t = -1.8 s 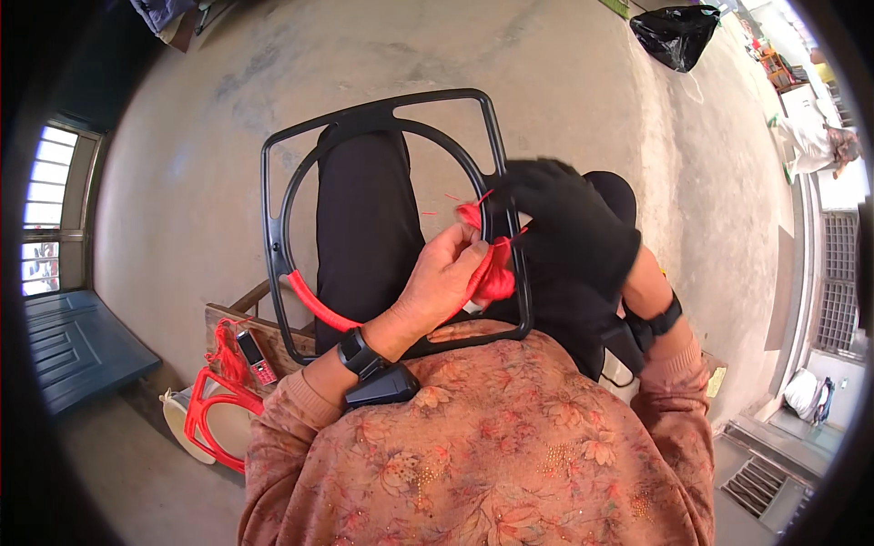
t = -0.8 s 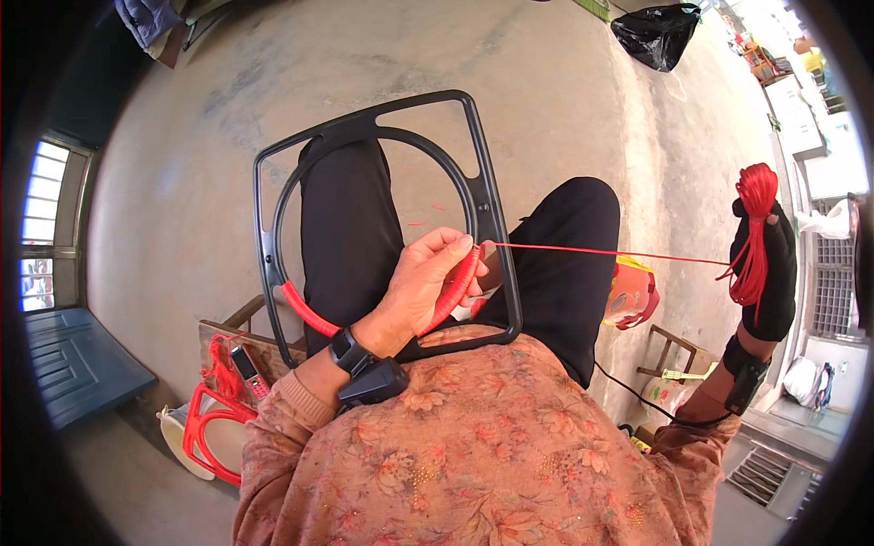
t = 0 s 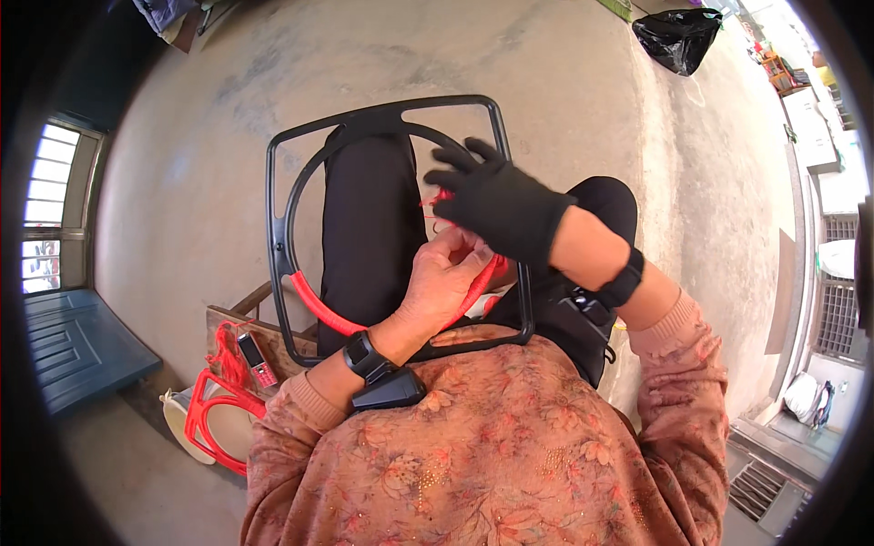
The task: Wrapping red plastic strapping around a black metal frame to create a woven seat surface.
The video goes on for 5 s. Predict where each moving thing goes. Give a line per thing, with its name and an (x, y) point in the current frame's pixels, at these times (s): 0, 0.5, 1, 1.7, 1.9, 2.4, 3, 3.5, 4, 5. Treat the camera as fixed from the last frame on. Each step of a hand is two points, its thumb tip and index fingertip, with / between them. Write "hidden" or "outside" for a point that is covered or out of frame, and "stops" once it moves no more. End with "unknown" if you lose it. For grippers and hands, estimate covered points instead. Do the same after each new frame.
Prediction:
black metal seat frame: (393, 229) (396, 224) (396, 223) (394, 228) (389, 223) (385, 212) (376, 214) (397, 204) (376, 210) (391, 197)
bundle of red plastic strapping: (444, 212) (515, 278) (747, 258) (488, 157) (462, 148) (477, 282) (542, 282) (432, 181) (479, 214) (617, 255)
left hand: (486, 246)/(490, 243) (493, 238)/(503, 255) (482, 240)/(491, 253) (486, 243)/(494, 256) (481, 242)/(488, 251) (435, 192)/(451, 191) (360, 208)/(382, 238) (473, 250)/(465, 270) (456, 248)/(471, 235) (467, 225)/(459, 238)
right hand: (464, 220)/(444, 206) (518, 289)/(513, 249) (712, 239)/(733, 211) (484, 119)/(489, 101) (530, 105)/(530, 92) (470, 275)/(468, 262) (541, 250)/(532, 240) (462, 147)/(447, 162) (477, 151)/(442, 162) (662, 228)/(637, 223)

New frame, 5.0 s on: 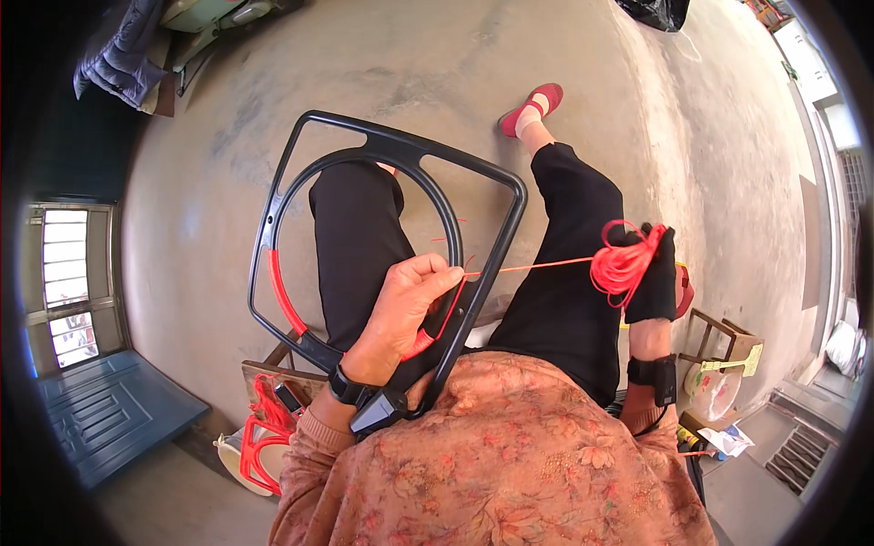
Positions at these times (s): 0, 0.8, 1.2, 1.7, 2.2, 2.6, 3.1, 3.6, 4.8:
bundle of red plastic strapping: (625, 262) (484, 253) (525, 203) (615, 296) (467, 190) (491, 243) (572, 222) (649, 274) (561, 223)
left hand: (455, 271)/(447, 287) (477, 293)/(478, 272) (456, 276)/(457, 290) (439, 269)/(440, 276) (468, 278)/(471, 285) (472, 283)/(482, 271) (448, 267)/(457, 274) stops
right hand: (670, 227)/(643, 224) (472, 204)/(411, 198) (569, 180)/(542, 166) (636, 254)/(616, 254) (495, 183)/(493, 176) (478, 206)/(453, 207) (608, 173)/(571, 171) (665, 239)/(644, 239) (593, 190)/(571, 178)

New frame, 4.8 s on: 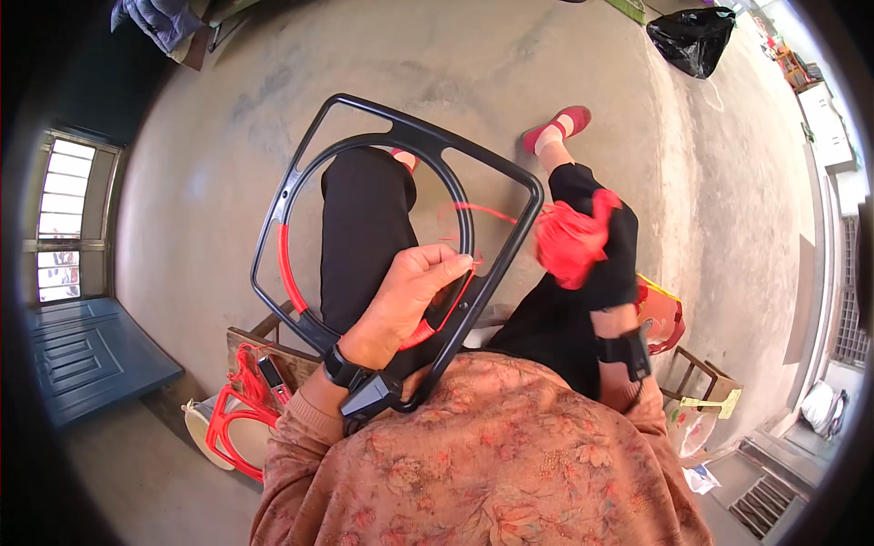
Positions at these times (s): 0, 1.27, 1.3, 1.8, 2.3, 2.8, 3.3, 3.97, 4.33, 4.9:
bundle of red plastic strapping: (575, 239) (501, 255) (510, 253) (592, 262) (578, 264) (474, 239) (579, 255) (590, 284) (432, 208) (487, 236)
left hand: (465, 259)/(471, 273) (483, 279)/(492, 271) (484, 282)/(492, 274) (445, 259)/(454, 271) (464, 261)/(463, 270) (472, 275)/(480, 266) (457, 263)/(463, 273) (459, 252)/(465, 264) (473, 267)/(481, 277) (462, 262)/(471, 268)
right hand: (609, 213)/(590, 198) (496, 194)/(459, 192) (498, 196)/(460, 192) (636, 226)/(612, 215) (589, 234)/(588, 222) (484, 183)/(447, 186) (601, 231)/(585, 211) (609, 254)/(611, 237) (488, 193)/(468, 191) (511, 203)/(485, 198)

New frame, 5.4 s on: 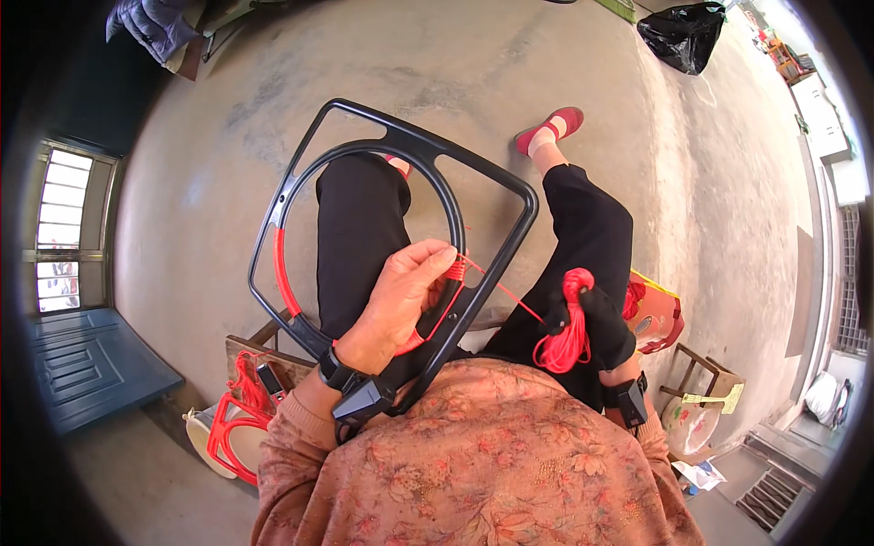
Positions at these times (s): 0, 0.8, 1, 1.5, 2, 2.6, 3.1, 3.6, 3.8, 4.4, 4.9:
black metal seat frame: (381, 254) (399, 248) (398, 248) (380, 242) (369, 253) (391, 243) (383, 246) (376, 246) (376, 251) (388, 247) (373, 248)
bundle of red plastic strapping: (568, 325) (444, 221) (507, 269) (613, 279) (651, 294) (440, 241) (483, 237) (651, 295) (607, 267) (493, 257) (636, 293)
left hand: (451, 250)/(457, 258) (481, 292)/(487, 297) (484, 287)/(490, 278) (451, 250)/(455, 259) (441, 245)/(443, 255) (469, 268)/(476, 267) (457, 260)/(464, 264) (448, 250)/(452, 257) (449, 257)/(453, 264) (464, 273)/(473, 267) (449, 254)/(456, 265)
right hand: (594, 286)/(569, 284) (501, 205)/(489, 189) (505, 203)/(460, 208) (643, 244)/(622, 230) (681, 261)/(663, 257) (474, 187)/(443, 191) (515, 216)/(494, 200) (674, 263)/(659, 251) (629, 230)/(622, 221) (494, 199)/(455, 184) (657, 257)/(639, 249)

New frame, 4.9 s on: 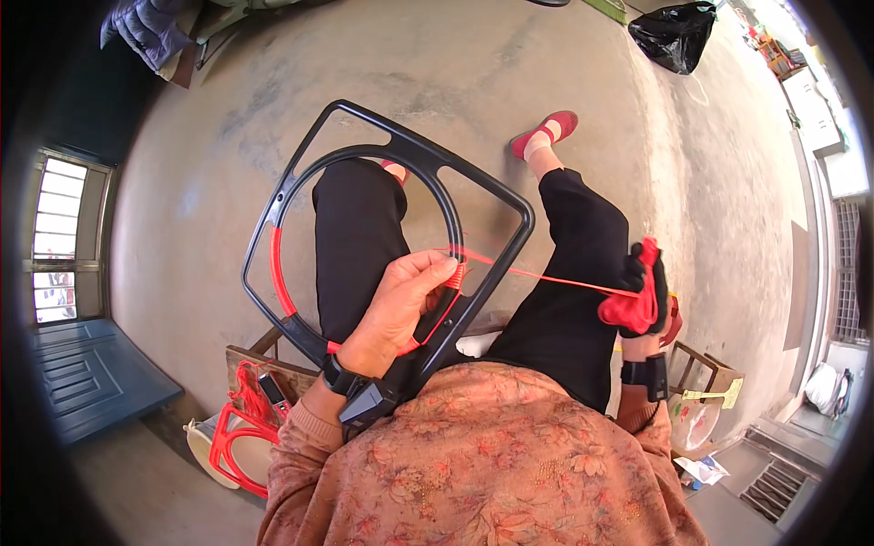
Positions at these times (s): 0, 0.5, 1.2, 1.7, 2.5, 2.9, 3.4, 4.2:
bundle of red plastic strapping: (635, 293) (542, 215) (484, 246) (624, 285) (484, 256) (490, 259) (558, 251) (530, 297)
right hand: (655, 258)/(637, 251) (545, 216)/(550, 199) (524, 218)/(501, 205) (637, 253)/(621, 242) (490, 212)/(460, 198) (497, 221)/(472, 206) (597, 228)/(572, 212) (505, 286)/(508, 291)

